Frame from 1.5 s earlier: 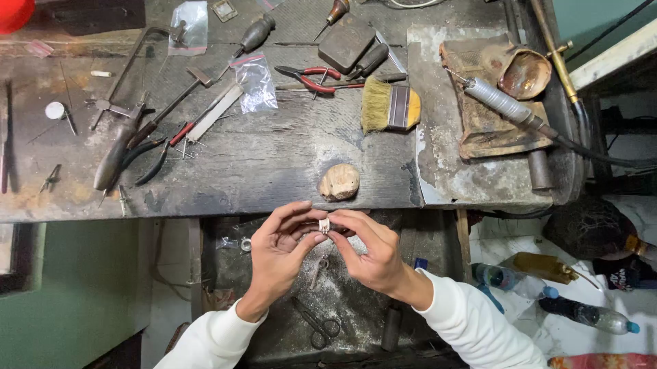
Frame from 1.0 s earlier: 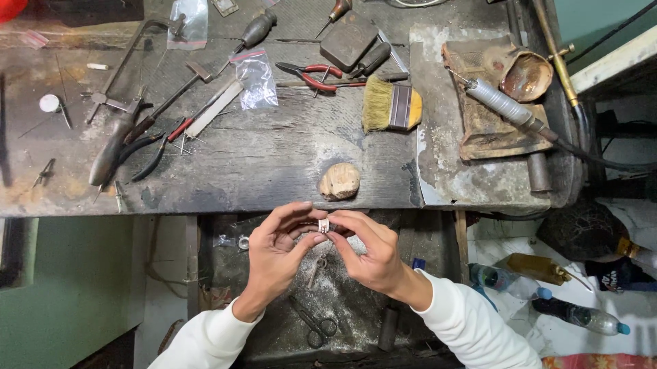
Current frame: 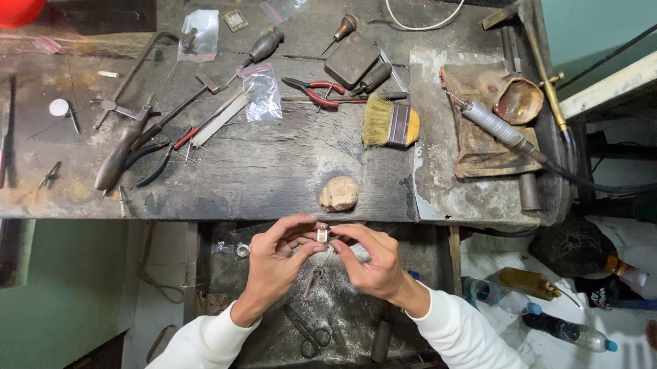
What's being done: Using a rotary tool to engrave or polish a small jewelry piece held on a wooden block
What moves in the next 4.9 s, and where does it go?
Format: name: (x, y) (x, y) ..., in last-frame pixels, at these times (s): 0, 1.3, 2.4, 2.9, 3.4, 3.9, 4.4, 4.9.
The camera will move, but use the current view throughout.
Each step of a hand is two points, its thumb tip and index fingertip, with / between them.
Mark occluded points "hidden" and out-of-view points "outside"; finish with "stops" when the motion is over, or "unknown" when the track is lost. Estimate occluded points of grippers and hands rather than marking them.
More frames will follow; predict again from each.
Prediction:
small silver ring: (322, 235) (315, 193) (308, 184) (308, 184) (318, 182) (352, 165) stops
silver rotary tool handpiece: (495, 125) (498, 123) (435, 205) (421, 206) (442, 190) (434, 186) stops
long whitish wax stick: (221, 119) (221, 119) (335, 178) (343, 187) (264, 131) stops
left hand: (323, 248)/(314, 220) (313, 202)/(315, 187) (330, 214)/(334, 194) (340, 219)/(345, 203) (319, 188)/(322, 173) (346, 164)/(355, 155) (348, 167)/(351, 167) (346, 167)/(352, 166)
right hand: (334, 242)/(333, 230) (485, 124)/(494, 115) (416, 208)/(446, 195) (403, 208)/(432, 200) (442, 191)/(460, 182) (434, 187)/(450, 177) (426, 185)/(454, 181) (424, 191)/(451, 180)

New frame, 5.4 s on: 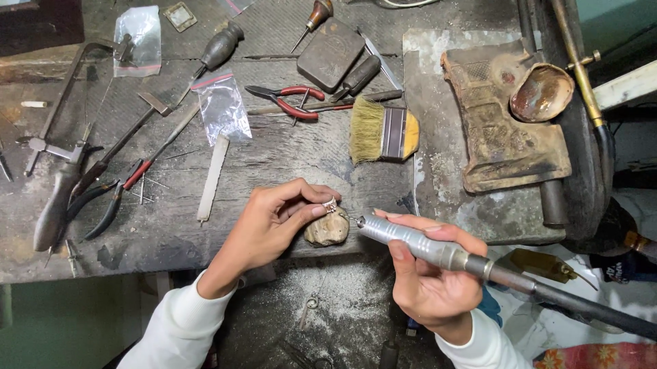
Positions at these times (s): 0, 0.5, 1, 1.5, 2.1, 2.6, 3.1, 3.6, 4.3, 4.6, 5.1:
silver rotary tool handpiece: (413, 242) (407, 236) (400, 235) (400, 232) (395, 231) (394, 229) (395, 228) (433, 242) (425, 233) (407, 231) (402, 228)
right hand: (396, 243)/(431, 235) (388, 237)/(423, 228) (375, 230)/(411, 223) (373, 228)/(403, 217) (368, 226)/(396, 216) (365, 226)/(394, 212) (369, 225)/(396, 217) (414, 238)/(450, 228) (411, 236)/(445, 228) (387, 230)/(425, 226) (384, 228)/(418, 223)

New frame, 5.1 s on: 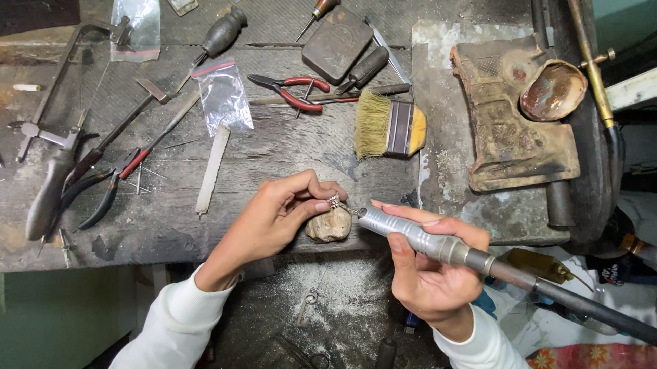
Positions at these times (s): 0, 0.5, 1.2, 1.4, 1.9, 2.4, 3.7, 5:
silver rotary tool handpiece: (414, 236) (413, 238) (403, 237) (406, 234) (405, 231) (436, 238) (437, 236) (439, 229)
left hand: (329, 204)/(316, 208) (328, 204)/(311, 208) (328, 201)/(309, 207) (327, 199)/(311, 208) (327, 200)/(311, 206) (323, 195)/(322, 199) (330, 207)/(342, 186) (332, 209)/(321, 209)
right hand: (395, 235)/(432, 230) (393, 234)/(430, 230) (375, 236)/(401, 222) (377, 234)/(402, 217) (374, 229)/(400, 215) (421, 233)/(455, 228) (426, 234)/(461, 229) (434, 234)/(471, 228)

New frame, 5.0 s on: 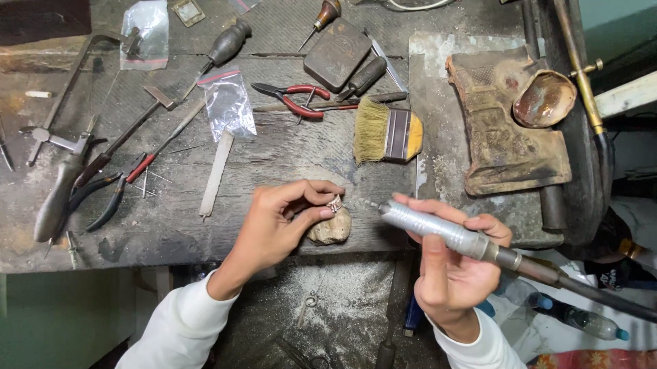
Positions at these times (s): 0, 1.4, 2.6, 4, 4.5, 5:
small silver ring: (335, 204) (339, 204) (339, 204) (336, 195) (323, 189) (321, 186)
silver rotary tool handpiece: (436, 231) (400, 234) (401, 236) (429, 243) (436, 244) (439, 235)
left hand: (333, 212)/(323, 212) (331, 204)/(318, 209) (331, 206)/(320, 210) (329, 198)/(343, 185) (315, 185)/(325, 178) (310, 182)/(324, 175)
right hand: (432, 236)/(467, 229) (372, 233)/(401, 221) (371, 235)/(394, 222) (406, 239)/(445, 239) (422, 241)/(461, 243) (432, 233)/(469, 231)

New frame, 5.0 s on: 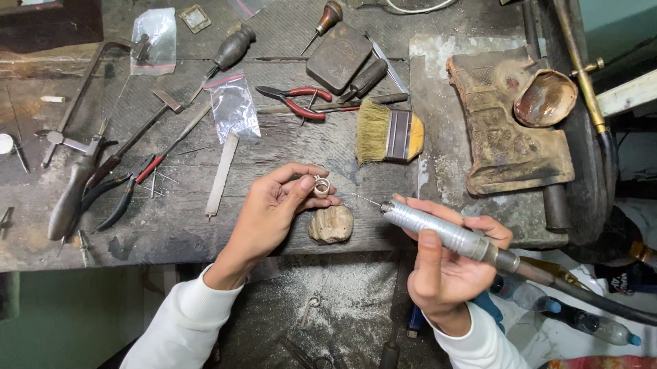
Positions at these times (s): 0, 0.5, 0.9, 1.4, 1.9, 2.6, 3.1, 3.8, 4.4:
small silver ring: (321, 186) (334, 201) (336, 203) (299, 223) (300, 218) (300, 218) (300, 218) (308, 217) (338, 205)
silver rotary tool handpiece: (437, 232) (449, 215) (455, 221) (459, 226) (458, 234) (422, 239) (416, 238) (436, 224) (424, 238)
long whitish wax stick: (222, 174) (222, 174) (222, 174) (222, 174) (222, 174) (311, 207) (326, 221) (187, 174) (187, 174)
left hand: (310, 182)/(324, 175) (332, 213)/(333, 200) (332, 212)/(333, 202) (294, 233)/(300, 217) (330, 304)/(330, 283) (306, 231)/(313, 225) (317, 243)/(325, 237) (312, 226)/(320, 205) (332, 215)/(337, 205)
right hand: (430, 230)/(467, 228) (455, 217)/(471, 197) (464, 223)/(483, 206) (467, 227)/(490, 211) (463, 234)/(488, 217) (411, 244)/(448, 230) (405, 242)/(439, 226) (427, 225)/(462, 215) (411, 243)/(446, 234)

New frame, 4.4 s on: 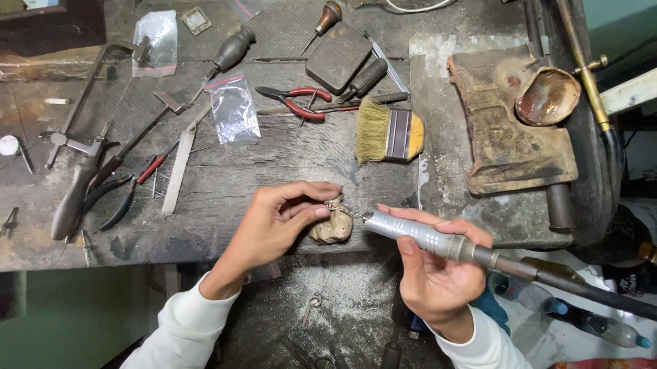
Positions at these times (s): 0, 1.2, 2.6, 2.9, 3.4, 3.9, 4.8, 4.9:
silver rotary tool handpiece: (418, 236) (412, 234) (410, 235) (410, 235) (403, 233) stops
right hand: (404, 241)/(440, 232) (394, 235)/(431, 228) (394, 237)/(431, 230) (392, 236)/(429, 229) (377, 233)/(408, 220) (374, 232)/(404, 219) (373, 233)/(400, 214) (372, 233)/(399, 214)

